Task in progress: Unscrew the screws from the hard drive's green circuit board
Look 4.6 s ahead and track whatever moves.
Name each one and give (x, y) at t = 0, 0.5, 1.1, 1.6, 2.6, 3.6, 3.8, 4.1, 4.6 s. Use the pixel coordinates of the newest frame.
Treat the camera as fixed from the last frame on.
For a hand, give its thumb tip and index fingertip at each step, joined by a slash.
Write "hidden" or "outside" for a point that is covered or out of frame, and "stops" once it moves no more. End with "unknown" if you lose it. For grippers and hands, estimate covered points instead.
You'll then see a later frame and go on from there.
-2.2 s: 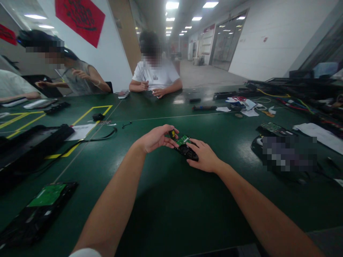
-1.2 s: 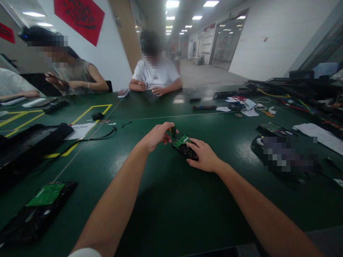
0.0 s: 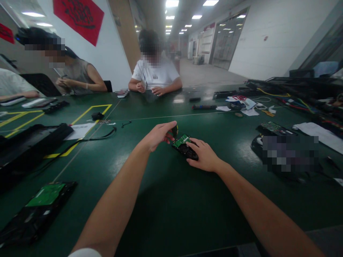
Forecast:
left hand: (177, 122)/(177, 130) (173, 120)/(177, 131) (177, 121)/(179, 133) (177, 122)/(181, 135) (169, 120)/(174, 129) (172, 121)/(176, 130) (174, 122)/(177, 129) (175, 123)/(178, 131) (171, 119)/(176, 128)

